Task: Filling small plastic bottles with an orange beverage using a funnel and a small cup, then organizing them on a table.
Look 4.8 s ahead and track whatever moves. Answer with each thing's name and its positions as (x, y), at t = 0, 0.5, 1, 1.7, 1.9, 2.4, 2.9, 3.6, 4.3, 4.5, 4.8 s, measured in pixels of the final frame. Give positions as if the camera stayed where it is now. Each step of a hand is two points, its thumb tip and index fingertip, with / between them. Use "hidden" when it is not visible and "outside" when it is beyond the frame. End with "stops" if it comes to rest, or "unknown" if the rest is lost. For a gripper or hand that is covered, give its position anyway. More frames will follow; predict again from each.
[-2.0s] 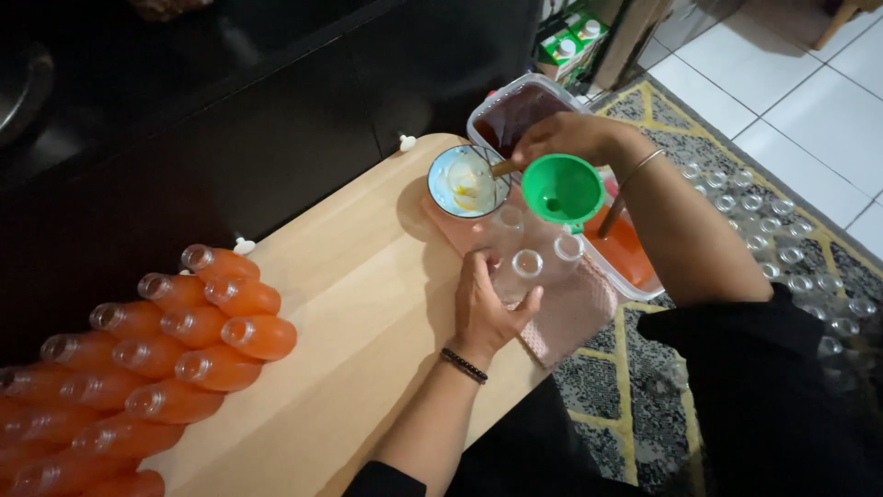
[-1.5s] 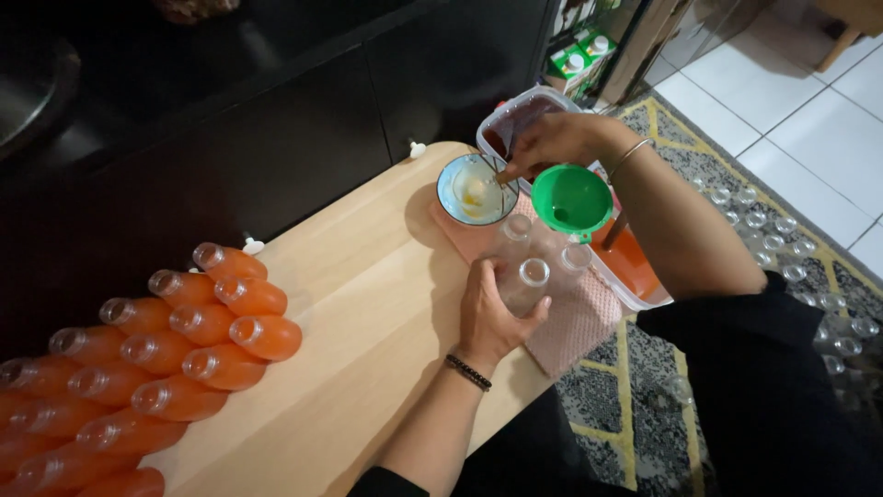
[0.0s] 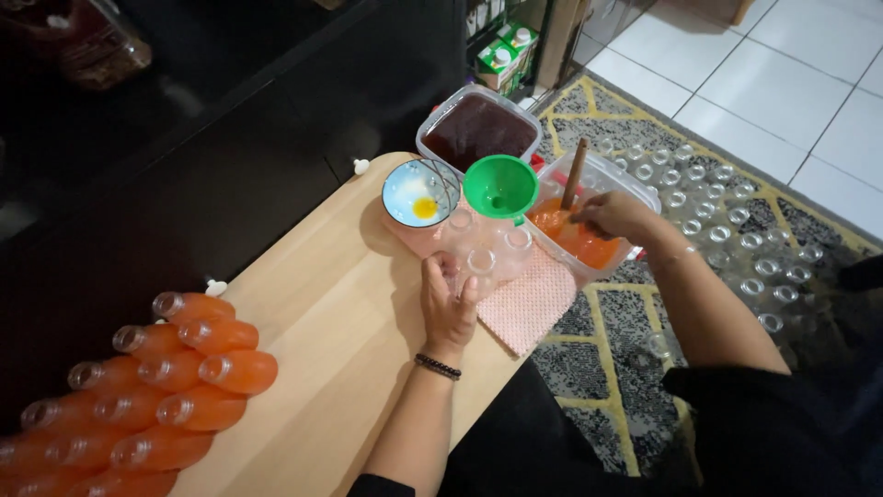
small clear measuring cup with wooden handle: (555, 221) (574, 208) (576, 202) (567, 143) (549, 132) (511, 141) (509, 138) (507, 136) stops
left hand: (473, 279)/(453, 260) (467, 275)/(448, 260) (459, 270)/(447, 262) stops
right hand: (577, 218)/(577, 220) (616, 218)/(600, 222) (615, 215)/(606, 227) (623, 157)/(613, 173) (604, 143)/(595, 159) (562, 156)/(557, 166) (559, 153)/(549, 156) stops

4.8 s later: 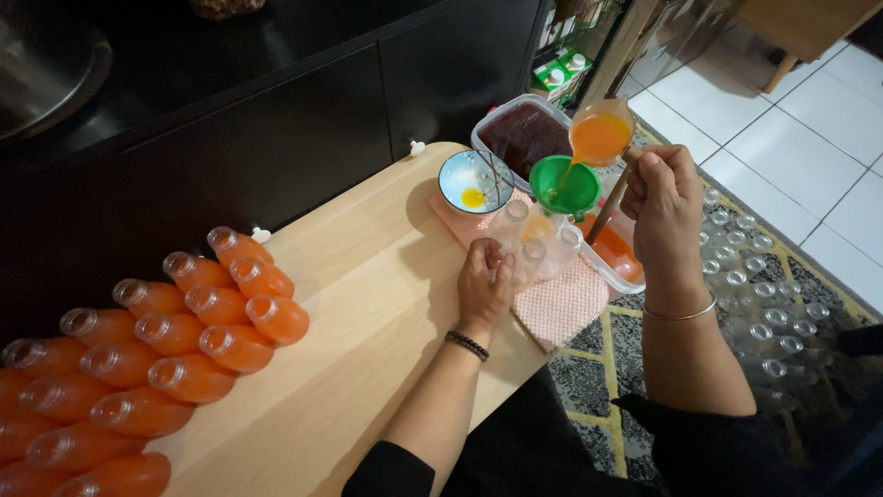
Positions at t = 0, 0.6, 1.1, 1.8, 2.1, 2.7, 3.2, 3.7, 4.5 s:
small clear measuring cup with wooden handle: (602, 133) (604, 132) (603, 135) (597, 147) stops
right hand: (649, 156)/(636, 157) (652, 156)/(639, 154) (650, 159)/(637, 158) (642, 168)/(631, 168) (646, 167)/(633, 169) (640, 171)/(629, 171) stops

